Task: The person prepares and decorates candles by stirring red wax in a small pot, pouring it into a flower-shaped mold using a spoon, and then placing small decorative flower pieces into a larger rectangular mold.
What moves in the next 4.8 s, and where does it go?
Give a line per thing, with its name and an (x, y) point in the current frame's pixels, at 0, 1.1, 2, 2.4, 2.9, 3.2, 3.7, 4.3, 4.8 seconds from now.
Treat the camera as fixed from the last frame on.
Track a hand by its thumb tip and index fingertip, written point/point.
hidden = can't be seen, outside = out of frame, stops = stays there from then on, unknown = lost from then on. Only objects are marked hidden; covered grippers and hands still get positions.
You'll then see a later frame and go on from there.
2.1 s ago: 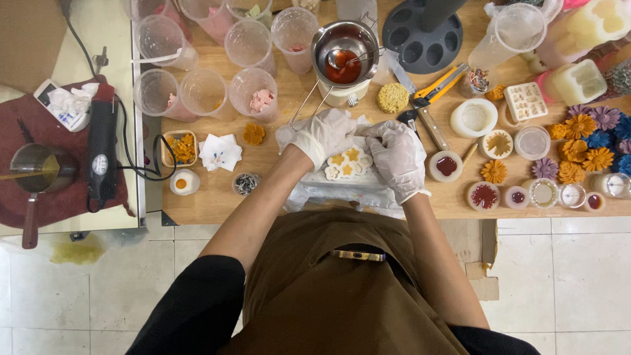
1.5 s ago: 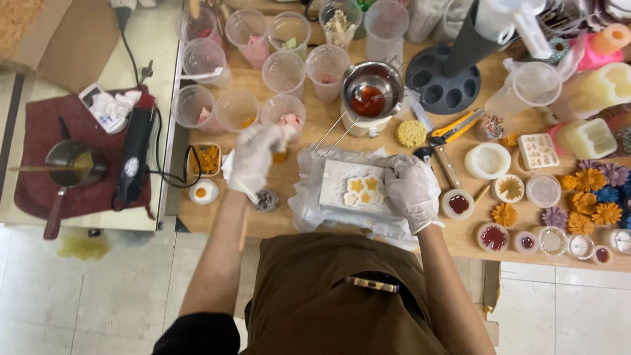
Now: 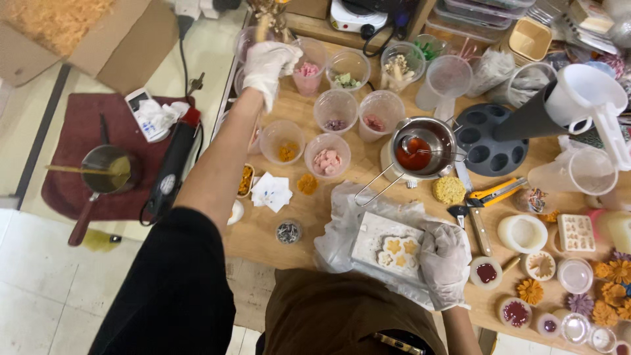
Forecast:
left hand: (295, 50)/(300, 49) (405, 224)/(405, 218) (409, 210)/(400, 205) (306, 61)/(304, 61) (316, 68)/(316, 34) (365, 186)/(364, 181) (357, 220)/(353, 210) (366, 209)/(359, 189) (385, 185)/(378, 182)
right hand: (428, 234)/(424, 231) (425, 225)/(419, 220) (425, 228)/(418, 222) (422, 228)/(417, 223) (421, 222)/(418, 214) (451, 172)/(462, 170) (409, 204)/(410, 193) (416, 196)/(426, 193) (453, 154)/(460, 165)

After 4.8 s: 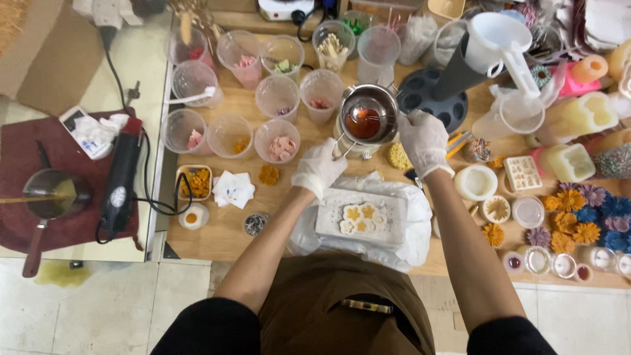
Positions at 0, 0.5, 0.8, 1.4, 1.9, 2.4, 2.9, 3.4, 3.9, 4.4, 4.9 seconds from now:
small steel melting pot with wire handle: (369, 114) (361, 142) (353, 162) (359, 175) (330, 173) (323, 168) (321, 167) (319, 167) (326, 171) (354, 176) (339, 172)
small metal spoon: (359, 116) (351, 155) (345, 180) (356, 199) (378, 214) (379, 216) (379, 210) (374, 218) (375, 221) (358, 197) (368, 202)
left hand: (341, 158)/(333, 156) (320, 197)/(304, 196) (310, 219)/(294, 219) (313, 228)/(298, 226) (297, 225)/(283, 226) (289, 224)/(275, 226) (287, 223)/(273, 226) (285, 224)/(270, 227) (291, 227)/(276, 228) (309, 231)/(299, 224) (302, 227)/(289, 228)
right hand: (397, 116)/(406, 125) (387, 133)/(385, 121) (389, 150)/(382, 137) (406, 161)/(400, 150) (445, 183)/(438, 176) (428, 202)/(427, 195) (441, 195)/(438, 185) (416, 210)/(416, 203) (427, 216)/(428, 208) (396, 178)/(394, 172) (433, 183)/(428, 177)

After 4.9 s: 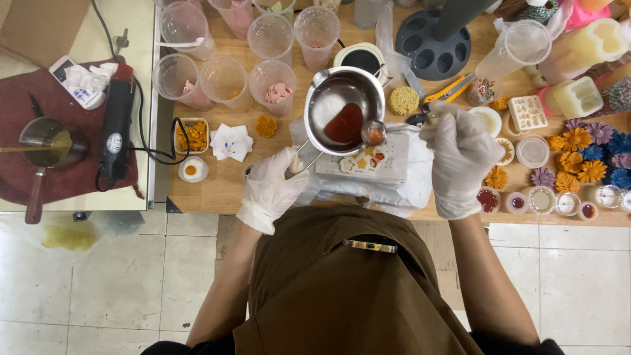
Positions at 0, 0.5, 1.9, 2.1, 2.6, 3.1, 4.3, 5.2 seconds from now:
small steel melting pot with wire handle: (344, 110) (331, 111) (346, 116) (357, 101) (360, 57) (369, 58) stops
small metal spoon: (374, 132) (381, 156) (362, 112) (361, 119) hidden hidden (366, 71) (363, 66)
left hand: (307, 172)/(294, 173) (294, 173)/(282, 174) (306, 178)/(292, 179) (314, 166)/(297, 165) (327, 112)/(317, 113) (344, 108)/(330, 87) (313, 144)/(305, 120) (311, 141)/(306, 127)
right hand: (441, 115)/(436, 109) (427, 152)/(425, 144) (432, 116)/(425, 104) (414, 109)/(417, 89) (448, 150)/(448, 138) (440, 157)/(439, 144) (389, 50)/(402, 29) (389, 38)/(390, 47)

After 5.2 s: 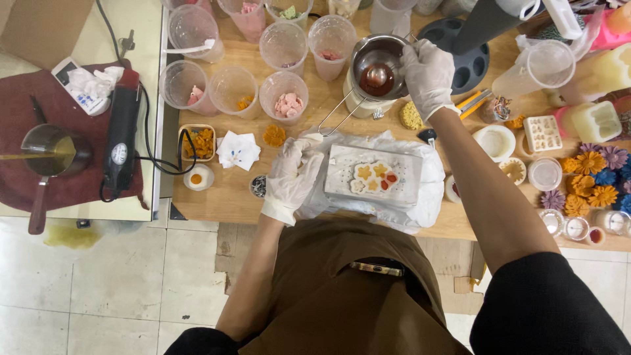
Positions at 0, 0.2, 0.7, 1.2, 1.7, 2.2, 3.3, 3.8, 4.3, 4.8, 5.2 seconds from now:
small metal spoon: (376, 76) (380, 78) (380, 80) (383, 80) (382, 89) (363, 154) (360, 178) (364, 171) (386, 73) (368, 75) (368, 75)
left hand: (319, 157)/(315, 142) (321, 159)/(317, 143) (322, 163)/(320, 149) (319, 163)/(316, 151) (318, 164)/(318, 151) (315, 165)/(313, 150) (315, 170)/(316, 158) (314, 169)/(315, 157) (315, 172)/(315, 157) (342, 187)/(333, 156) (360, 170)/(357, 141)
right hand: (406, 48)/(406, 57) (421, 48)/(416, 58) (408, 56)/(409, 64) (429, 54)/(422, 65) (431, 54)/(424, 66) (416, 121)/(407, 130) (400, 187)/(398, 188) (428, 168)/(415, 173) (418, 78)/(416, 82) (418, 117)/(432, 96) (470, 229)/(490, 225)

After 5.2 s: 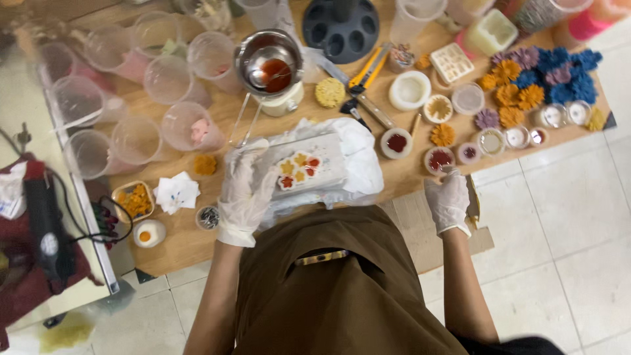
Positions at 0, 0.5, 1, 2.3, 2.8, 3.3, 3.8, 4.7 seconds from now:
white flower-shaped silicone mold: (298, 170) (298, 170) (298, 170) (298, 170) (304, 168) (319, 166) (342, 163) (390, 161)
left hand: (277, 171)/(264, 145) (279, 166)/(268, 142) (279, 164)/(270, 141) (292, 196)/(275, 150) (291, 192)/(282, 160) (304, 187)/(297, 169) (325, 180)/(320, 162) (364, 171)/(368, 150)
right hand: (427, 180)/(444, 169) (380, 160)/(406, 144) (384, 150)/(404, 140) (315, 191)/(301, 134) (319, 190)/(306, 140) (333, 187)/(325, 141) (353, 185)/(354, 139) (392, 184)/(409, 144)

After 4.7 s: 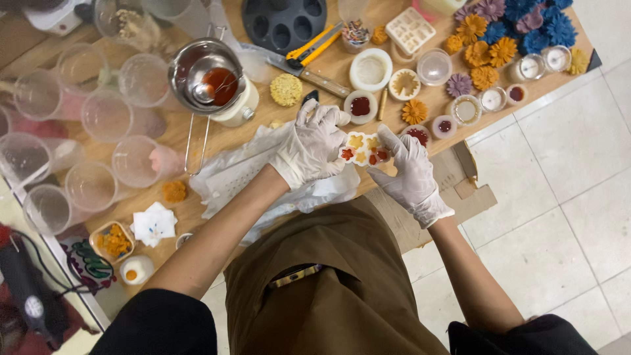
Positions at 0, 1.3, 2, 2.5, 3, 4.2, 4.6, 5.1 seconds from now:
white flower-shaped silicone mold: (364, 150) (384, 152) (385, 150) (387, 142) stops
white rectangular multi-cavity mold: (410, 30) (410, 30) (410, 30) (410, 30) (410, 30) (424, 33) (389, 53) (247, 189)
left hand: (339, 164)/(339, 142) (359, 156)/(360, 144) (360, 153)/(360, 146) (350, 142)/(349, 110) (275, 166)/(257, 131) (325, 158)/(288, 116) (249, 159)/(213, 132) (50, 301)/(17, 295)
right hand: (372, 172)/(382, 127) (379, 174)/(403, 143) (379, 171)/(405, 140) (372, 182)/(379, 163) (374, 183)/(382, 161) (413, 51)/(448, 28) (381, 78)/(410, 35) (284, 203)/(259, 149)

